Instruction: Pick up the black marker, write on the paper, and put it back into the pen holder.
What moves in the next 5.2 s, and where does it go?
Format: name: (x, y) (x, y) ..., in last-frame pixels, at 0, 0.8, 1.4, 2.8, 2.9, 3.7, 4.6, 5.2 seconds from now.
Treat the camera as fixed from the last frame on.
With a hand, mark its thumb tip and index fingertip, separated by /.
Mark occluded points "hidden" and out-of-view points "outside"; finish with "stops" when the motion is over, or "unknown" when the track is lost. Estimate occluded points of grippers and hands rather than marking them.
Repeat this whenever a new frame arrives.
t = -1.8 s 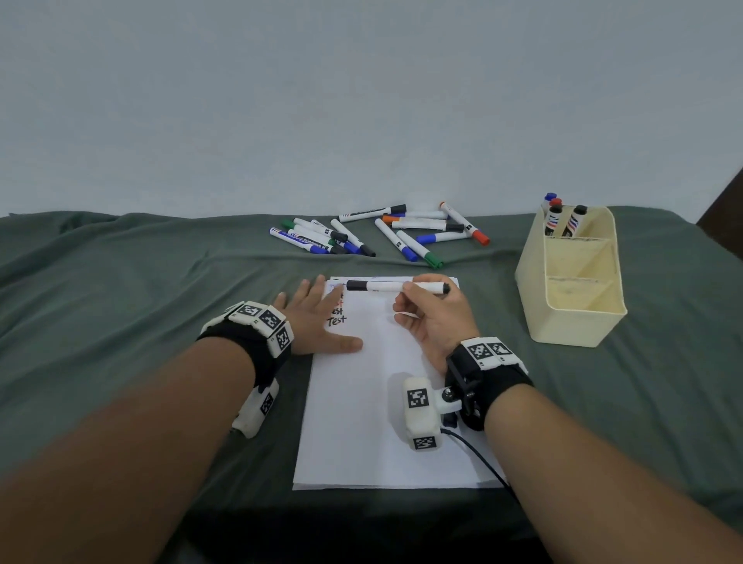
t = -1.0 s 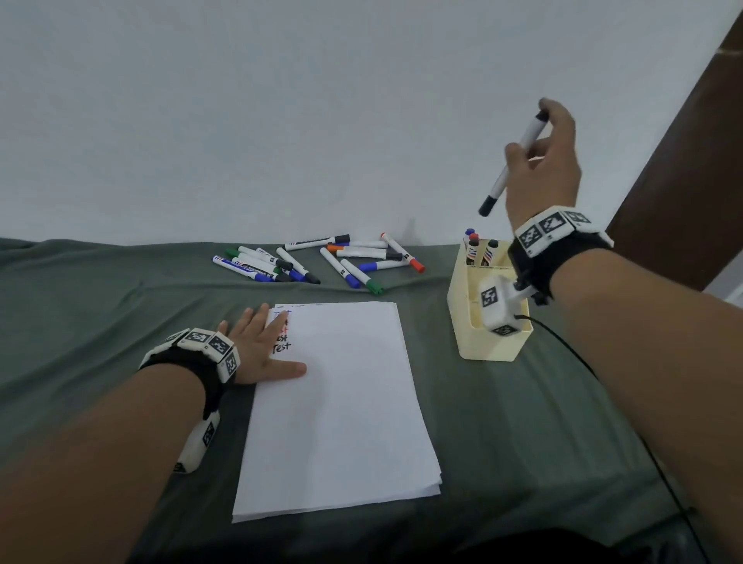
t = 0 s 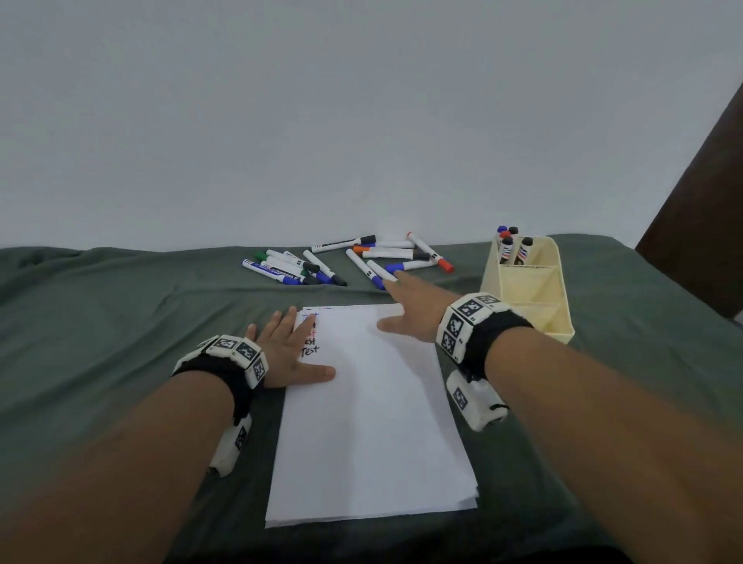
black marker with striped label: (293, 261) (293, 261) hidden (374, 313) (367, 310) (379, 306) (376, 275) (356, 321)
left hand: (333, 372)/(310, 316) (317, 306)/(302, 281) (309, 267)/(312, 261) (364, 319)/(358, 312) (343, 315)/(337, 305) (247, 328)/(244, 302) (306, 404)/(294, 333) (306, 406)/(294, 333)
right hand: (377, 320)/(388, 284) (383, 337)/(412, 297) (383, 333)/(410, 300) (388, 321)/(399, 323) (391, 320)/(399, 320) (396, 312)/(390, 304) (359, 301)/(357, 262) (326, 333)/(334, 325)

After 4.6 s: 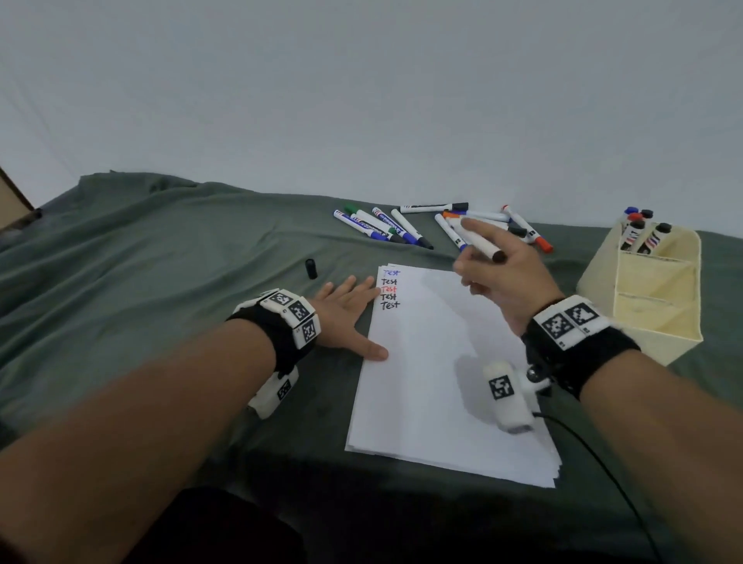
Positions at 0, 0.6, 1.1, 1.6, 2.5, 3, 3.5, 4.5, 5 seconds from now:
black marker with striped label: (477, 241) (444, 285) (427, 289) (428, 291) (434, 291) (441, 289) (443, 289) (436, 282) (429, 282)
black marker cap: (311, 269) (311, 269) (311, 269) (311, 269) (311, 269) (311, 269) (311, 269) (355, 272) (378, 274)
left hand: (386, 354)/(379, 286) (385, 356)/(378, 286) (386, 356)/(379, 287) (386, 356)/(379, 287) (386, 356)/(378, 287) (386, 356)/(379, 288) (386, 356)/(379, 287) (316, 274)/(318, 267) (374, 274)/(376, 271)
right hand: (456, 264)/(461, 224) (414, 291)/(424, 285) (402, 291)/(405, 294) (402, 290)/(406, 290) (411, 291)/(414, 301) (416, 289)/(418, 293) (416, 289)/(420, 295) (431, 278)/(424, 274) (425, 280)/(426, 276)

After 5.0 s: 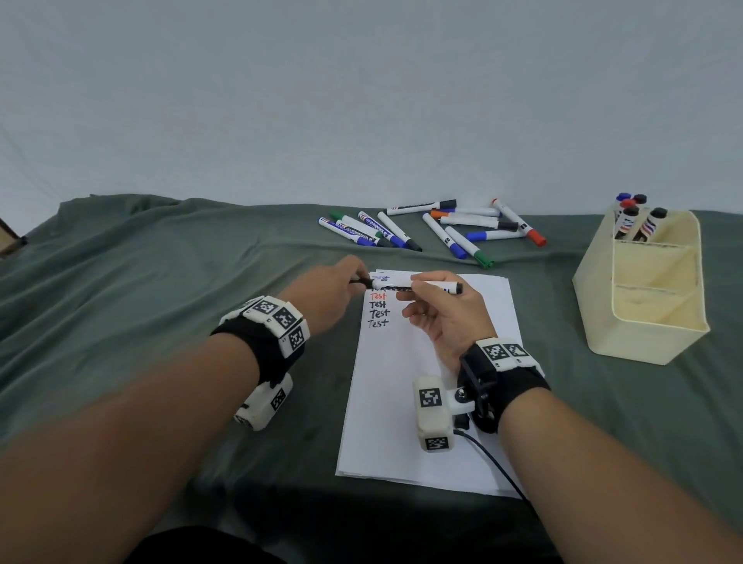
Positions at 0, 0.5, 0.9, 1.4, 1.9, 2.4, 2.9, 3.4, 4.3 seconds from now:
black marker with striped label: (417, 287) (417, 287) (433, 279) (482, 241) (711, 146) (669, 205) (667, 215) (665, 225) (665, 225)
black marker cap: (363, 283) (368, 283) (392, 276) (443, 264) (673, 194) hidden hidden hidden hidden
left hand: (360, 283)/(362, 279) (362, 284)/(365, 282) (398, 339)/(368, 279) (398, 340)/(367, 280) (400, 338)/(368, 279) (400, 338)/(368, 279) (399, 339)/(369, 279) (399, 338)/(369, 281) (402, 242)/(419, 250)
right hand: (413, 285)/(413, 281) (409, 285)/(411, 282) (437, 277)/(437, 284) (491, 226)/(513, 207) (726, 116)/outside (689, 175)/(678, 168) (547, 181)/(554, 138) (444, 317)/(454, 279) (443, 312)/(451, 281)

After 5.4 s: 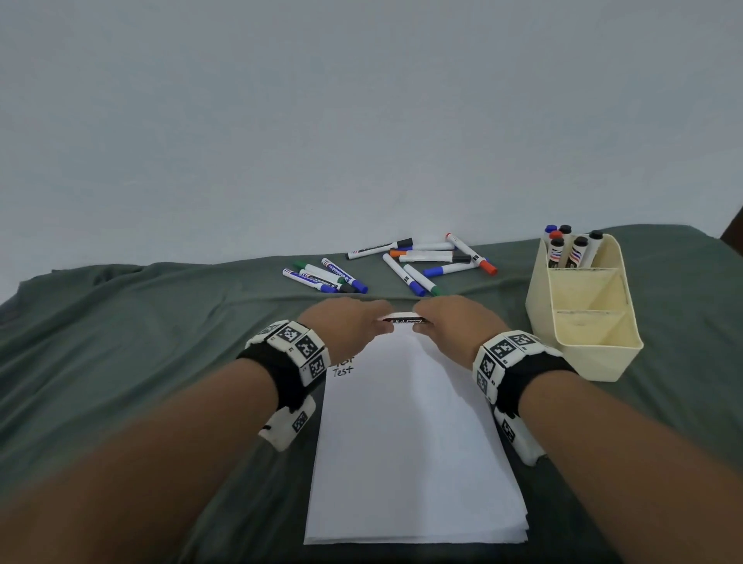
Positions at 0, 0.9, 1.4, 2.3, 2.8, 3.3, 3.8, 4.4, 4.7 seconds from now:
black marker with white barrel: (402, 317) (401, 314) (412, 306) (390, 331) (370, 350) (367, 354) (376, 351) stops
left hand: (388, 321)/(380, 323) (270, 334)/(277, 312) (342, 420)/(336, 343) stops
right hand: (414, 323)/(425, 328) (416, 320)/(429, 324) (416, 318)/(398, 290) (370, 332)/(380, 328) (352, 355)/(363, 353) (349, 357)/(358, 356) (359, 353)/(364, 357) stops

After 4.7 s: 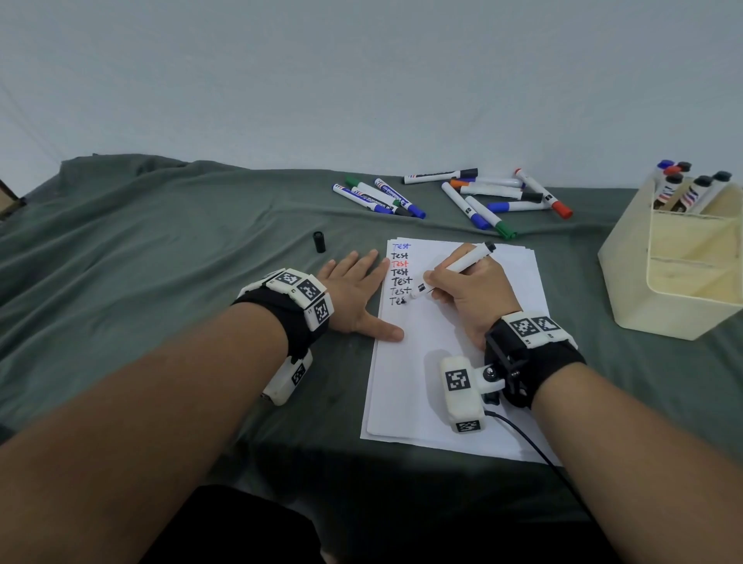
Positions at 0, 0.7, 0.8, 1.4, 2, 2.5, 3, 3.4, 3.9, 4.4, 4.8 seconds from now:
black marker with white barrel: (453, 270) (458, 269) (460, 268) (465, 260) (444, 256) (442, 257) (445, 257) (442, 258) (436, 260) (453, 253) (546, 176)
black marker cap: (319, 242) (319, 242) (319, 242) (319, 242) (339, 234) (387, 239) (373, 244) (379, 245) (389, 250) (413, 243) (491, 193)
left hand: (401, 336)/(387, 260) (401, 336)/(386, 259) (401, 335)/(386, 260) (398, 304)/(386, 257) (339, 235)/(334, 233) (383, 245)/(397, 238) (371, 249)/(376, 248) (378, 252)/(384, 248) (391, 255)/(389, 253) (418, 310)/(398, 254) (422, 309)/(397, 255)
right hand: (428, 273)/(433, 278) (433, 272)/(441, 277) (435, 273)/(443, 277) (441, 253)/(450, 257) (446, 256)/(443, 251) (442, 259)/(440, 252) (443, 257)/(440, 252) (442, 259)/(439, 252) (438, 260)/(438, 252) (456, 254)/(464, 250) (564, 159)/(603, 135)

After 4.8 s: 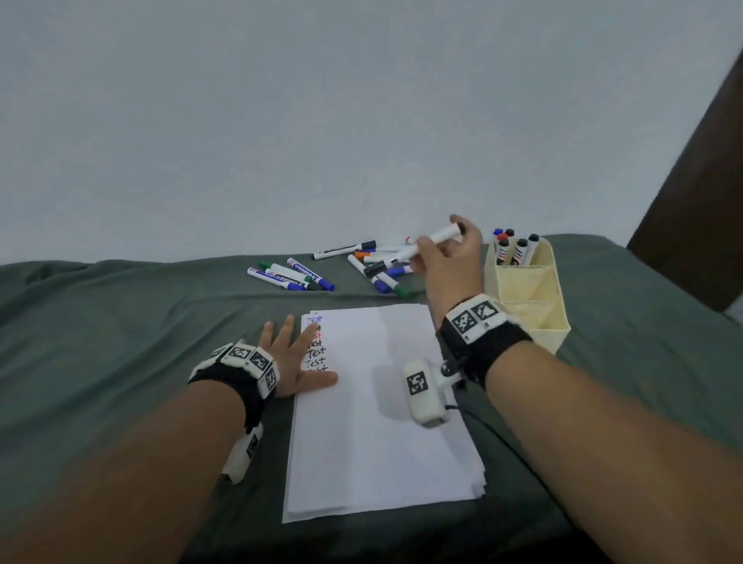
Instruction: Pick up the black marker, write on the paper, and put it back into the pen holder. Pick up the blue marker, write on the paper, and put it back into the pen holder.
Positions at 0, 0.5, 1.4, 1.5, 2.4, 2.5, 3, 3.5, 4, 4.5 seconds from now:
black marker with white barrel: (416, 250) (541, 197) (538, 248) stops
blue marker: (310, 274) (310, 274) (310, 274) (310, 274) (310, 274) (324, 280) (321, 283) (346, 299) (348, 314) (348, 312)
black marker cap: (375, 269) (528, 234) hidden hidden hidden hidden hidden hidden hidden hidden
blue marker cap: (326, 285) (326, 285) (326, 285) (326, 285) (326, 285) (331, 284) (327, 288) (317, 295) (276, 318) (240, 338)
left hand: (337, 376)/(313, 327) (339, 375)/(315, 325) (338, 377)/(314, 325) (338, 378)/(314, 326) (325, 282)/(336, 277) (323, 284)/(333, 279) (315, 284)/(325, 283) (312, 301)/(319, 295) (332, 316)/(324, 317) (236, 341)/(248, 336)
right hand: (423, 238)/(446, 218) (547, 180)/(551, 141) (368, 311)/(370, 270) (360, 342)/(365, 301) (359, 360)/(363, 315) (359, 360)/(363, 315) (358, 361)/(363, 316) (361, 322)/(362, 271) (361, 321)/(372, 323) (363, 318)/(375, 321)

